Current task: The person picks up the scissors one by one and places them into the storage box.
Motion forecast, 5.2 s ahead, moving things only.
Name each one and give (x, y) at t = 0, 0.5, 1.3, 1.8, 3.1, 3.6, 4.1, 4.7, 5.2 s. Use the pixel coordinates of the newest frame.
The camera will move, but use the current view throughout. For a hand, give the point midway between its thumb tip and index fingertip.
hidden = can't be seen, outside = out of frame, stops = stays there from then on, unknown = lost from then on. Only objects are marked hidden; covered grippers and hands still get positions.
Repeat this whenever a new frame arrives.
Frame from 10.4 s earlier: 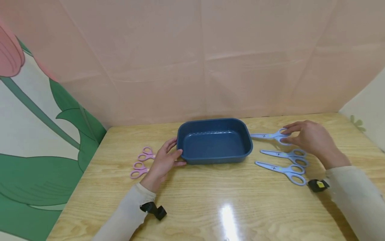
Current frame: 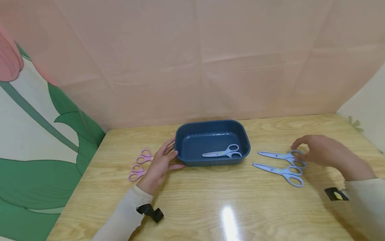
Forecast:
light blue scissors: (284, 157) (284, 156) (281, 157) (279, 151) (277, 147) (277, 148) (276, 147) (276, 141) (275, 134)
right hand: (300, 156) (301, 161) (298, 159) (296, 153) (290, 146) (291, 150) (291, 149) (291, 144) (293, 139)

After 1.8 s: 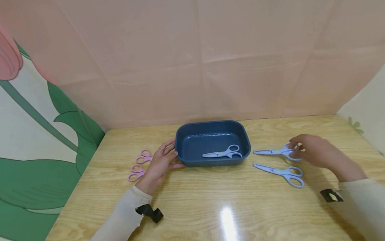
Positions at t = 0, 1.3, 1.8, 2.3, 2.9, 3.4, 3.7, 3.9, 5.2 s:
light blue scissors: (280, 152) (277, 147) (277, 148) (277, 147) (276, 141) (275, 135) (274, 133) (274, 132) (256, 129)
right hand: (297, 153) (291, 147) (292, 150) (291, 150) (291, 145) (293, 140) (292, 138) (291, 137) (274, 134)

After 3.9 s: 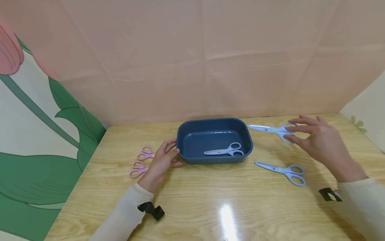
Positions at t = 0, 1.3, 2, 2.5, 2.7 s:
light blue scissors: (276, 131) (259, 127) (251, 127) (242, 127) (239, 128)
right hand: (294, 136) (276, 132) (268, 131) (259, 130) (257, 131)

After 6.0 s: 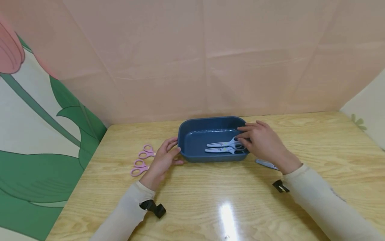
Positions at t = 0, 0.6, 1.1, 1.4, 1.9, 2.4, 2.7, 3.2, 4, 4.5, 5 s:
light blue scissors: (271, 166) (271, 166) (271, 166) (271, 166) (271, 166) (283, 166) (282, 164) (281, 159) (280, 148) (279, 145) (277, 145)
right hand: (246, 140) (264, 139) (280, 153) (291, 164) (303, 174) (303, 171) (302, 170) (297, 163) (293, 153) (290, 147) (287, 148)

